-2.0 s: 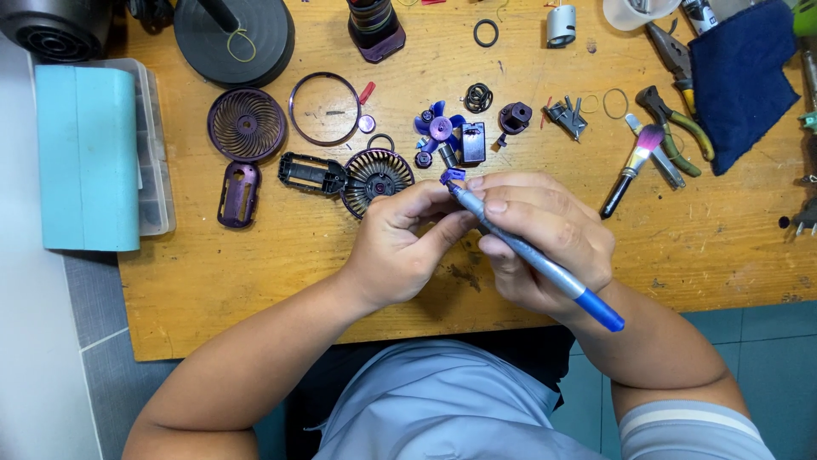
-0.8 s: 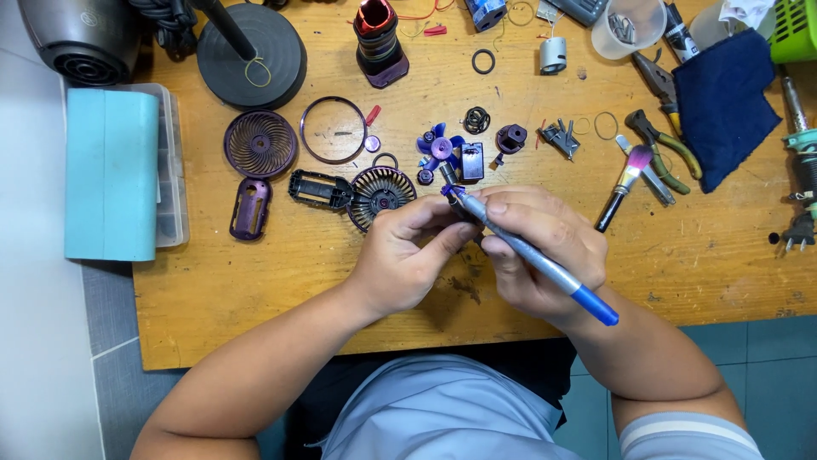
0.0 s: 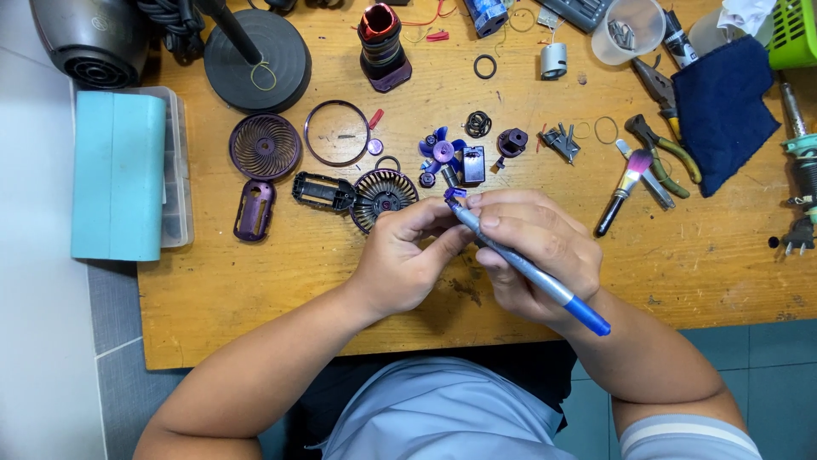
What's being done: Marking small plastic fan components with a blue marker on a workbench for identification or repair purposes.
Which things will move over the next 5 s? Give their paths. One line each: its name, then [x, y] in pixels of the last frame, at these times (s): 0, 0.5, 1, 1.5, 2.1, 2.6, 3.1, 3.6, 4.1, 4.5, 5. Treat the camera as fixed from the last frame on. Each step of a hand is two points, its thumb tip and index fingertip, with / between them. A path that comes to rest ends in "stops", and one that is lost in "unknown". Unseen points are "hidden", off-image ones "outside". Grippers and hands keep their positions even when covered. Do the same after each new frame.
blue and silver marker: [530, 268] [537, 264] [539, 263] [542, 265] [519, 214] [526, 221] [535, 206] stops
black precision screwdriver: [474, 235] [477, 240] [473, 234] [468, 234] [442, 203] [454, 190] stops
tiny blue plastic piece: [451, 203] [453, 202] [452, 202] [454, 194] [381, 175] [386, 168] [392, 175] [387, 182] stops
left hand: [472, 229]/[478, 213] [476, 228]/[482, 212] [471, 229]/[480, 213] [474, 232]/[478, 214] [437, 210]/[439, 189] [443, 223]/[429, 141] [393, 194]/[380, 142] [389, 186]/[382, 167] [386, 185]/[381, 172] stops
right hand: [481, 256]/[478, 225] [489, 252]/[488, 218] [490, 251]/[491, 217] [498, 251]/[499, 221] [468, 227]/[492, 179] [486, 211]/[500, 194] [503, 190]/[511, 182] [501, 190]/[506, 188] stops

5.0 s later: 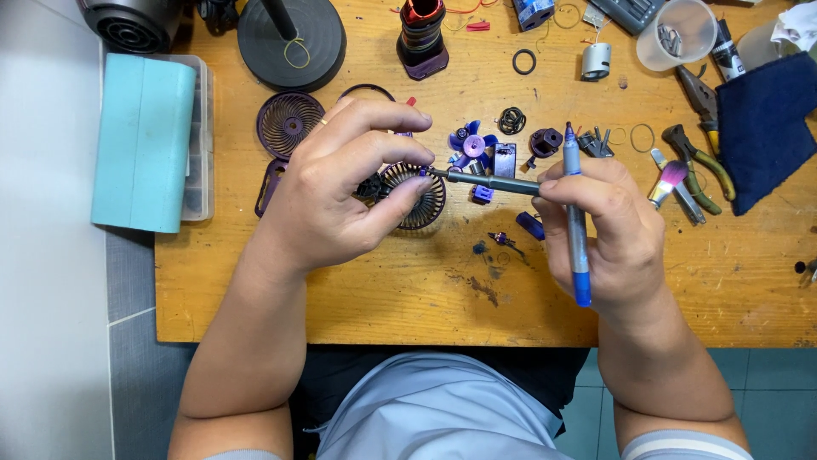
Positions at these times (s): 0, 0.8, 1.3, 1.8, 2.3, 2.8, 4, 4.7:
blue and silver marker: [576, 215] [583, 215] [586, 216] [593, 218] [597, 218] [572, 218] [540, 237] [538, 240]
black precision screwdriver: [497, 183] [499, 182] [501, 180] [502, 181] [503, 180] [492, 186] [472, 201] [473, 204]
left hand: [425, 173]/[424, 160] [426, 173]/[426, 161] [423, 170]/[423, 158] [426, 169]/[425, 157] [426, 170]/[425, 159] [427, 191]/[425, 172] [404, 190]/[417, 161] [411, 196]/[422, 167]
right hand: [545, 191]/[551, 190] [548, 193]/[558, 189] [550, 190]/[562, 191] [553, 190]/[571, 195] [555, 192]/[573, 197] [534, 192]/[545, 195] [498, 220]/[514, 213] [498, 220]/[515, 217]

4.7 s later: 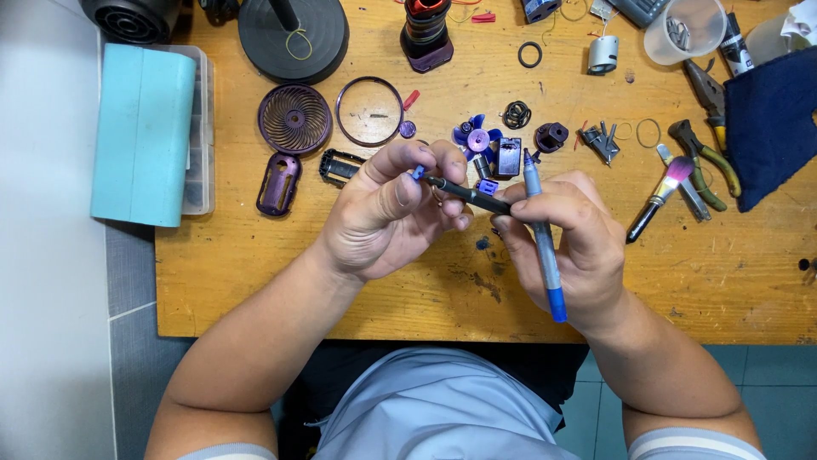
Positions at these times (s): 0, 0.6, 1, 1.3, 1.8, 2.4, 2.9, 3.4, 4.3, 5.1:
blue and silver marker: [543, 235] [543, 236] [543, 236] [545, 236] [545, 235] [540, 235] [541, 233] [542, 232] [654, 253] [626, 314]
black precision screwdriver: [476, 198] [477, 197] [478, 196] [479, 195] [481, 195] [483, 199] [482, 199] [490, 197] [468, 202] [476, 233]
tiny blue plastic piece: [417, 172] [420, 171] [422, 167] [424, 168] [429, 174] [434, 183] [433, 181] [445, 172] [477, 187] [489, 242]
left hand: [414, 190]/[425, 160] [417, 187]/[428, 160] [417, 182]/[429, 158] [422, 185]/[433, 162] [426, 190]/[434, 168] [438, 202]/[436, 174] [436, 202]/[433, 174] [449, 211]/[461, 151] [470, 203]/[505, 193] [487, 248]/[493, 244]
right hand: [501, 215]/[519, 212] [501, 216]/[519, 214] [502, 215]/[521, 212] [503, 214]/[524, 211] [506, 213]/[524, 212] [501, 214]/[519, 211] [500, 213]/[520, 207] [501, 213]/[520, 207] [624, 250]/[609, 203] [582, 315]/[563, 271]

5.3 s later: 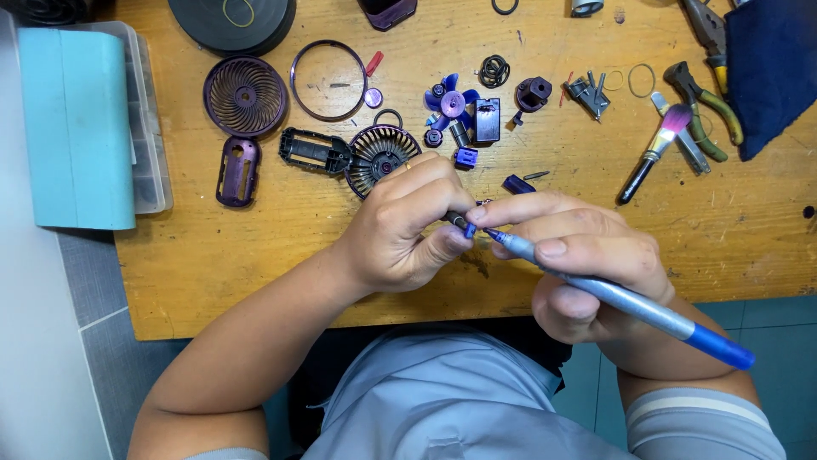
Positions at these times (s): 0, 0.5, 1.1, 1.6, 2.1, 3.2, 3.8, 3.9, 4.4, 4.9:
blue and silver marker: [618, 298] [649, 288] [640, 295] [635, 294] [632, 298] [621, 296] [627, 296] stops
black precision screwdriver: [453, 218] [463, 218] [464, 216] [463, 213] [463, 213] [460, 200] stops
tiny blue plastic piece: [470, 230] [480, 231] [485, 229] [485, 227] [486, 226] [488, 208] stops
left hand: [464, 240]/[471, 219] [474, 238]/[472, 220] [476, 234]/[471, 213] [477, 233]/[469, 209] [478, 233]/[469, 206] [478, 217]/[461, 188] stops
right hand: [564, 298]/[544, 252] [583, 292]/[555, 242] [562, 291]/[545, 242] [554, 286]/[545, 238] [551, 289]/[542, 240] [541, 279]/[538, 233] stops

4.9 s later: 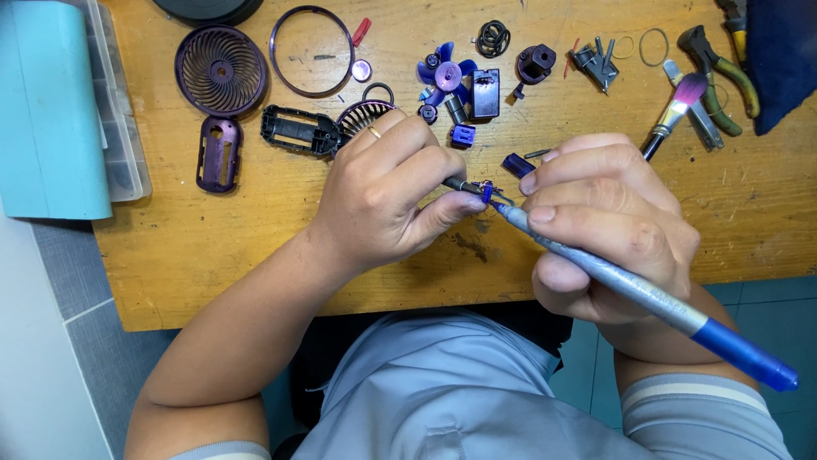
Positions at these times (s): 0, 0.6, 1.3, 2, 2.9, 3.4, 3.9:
blue and silver marker: [641, 293] [648, 281] [694, 213] [620, 60] [572, 102] [630, 100] [619, 87]
black precision screwdriver: [456, 184] [456, 186] [451, 183] [458, 172] [460, 168] [467, 162] [419, 105]
tiny blue plastic piece: [486, 193] [487, 198] [478, 196] [470, 156] [485, 155] [506, 142] [430, 85]
left hand: [476, 202]/[457, 172] [477, 208]/[459, 180] [458, 202]/[469, 177] [464, 186]/[463, 201] [458, 183]/[449, 161] [472, 173]/[458, 160] [439, 111]/[432, 107]
right hand: [548, 274]/[541, 220] [552, 260]/[548, 209] [622, 188]/[618, 134] [572, 48]/[573, 17] [518, 81]/[528, 64] [576, 51]/[595, 31] [561, 61]/[574, 34]

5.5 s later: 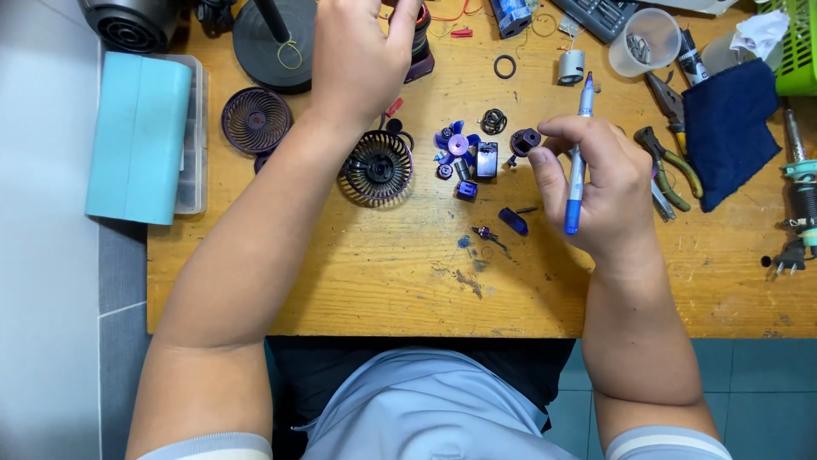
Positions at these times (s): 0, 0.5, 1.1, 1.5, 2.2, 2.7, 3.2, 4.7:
blue and silver marker: [578, 153] [577, 157] [576, 155] [571, 154] [575, 150] [555, 167] [523, 185] [600, 177]
black precision screwdriver: hidden [435, 59] [428, 91] [424, 92] [424, 92] [424, 92] hidden hidden
tiny blue plastic piece: hidden [443, 27] [438, 72] [424, 78] [424, 78] hidden hidden hidden
blue cube-shaped plastic part: [467, 189] [467, 189] [467, 189] [467, 189] [462, 197] [473, 195] [461, 190] [470, 218]
black and red cylindrical holder with purple base: [416, 45] [429, 100] [420, 107] [427, 111] stops
left hand: outside/[405, 1] [437, 73]/[435, 70] [438, 101]/[435, 78] [423, 159]/[396, 95] [462, 209]/[460, 185] [464, 200]/[474, 180] [444, 188]/[465, 176] [473, 234]/[477, 210]
right hand: [538, 148]/[544, 131] [533, 151]/[541, 135] [533, 150]/[537, 135] [530, 149]/[534, 134] [545, 139]/[549, 122] [522, 160]/[519, 139] [457, 212]/[486, 173] [566, 144]/[577, 125]

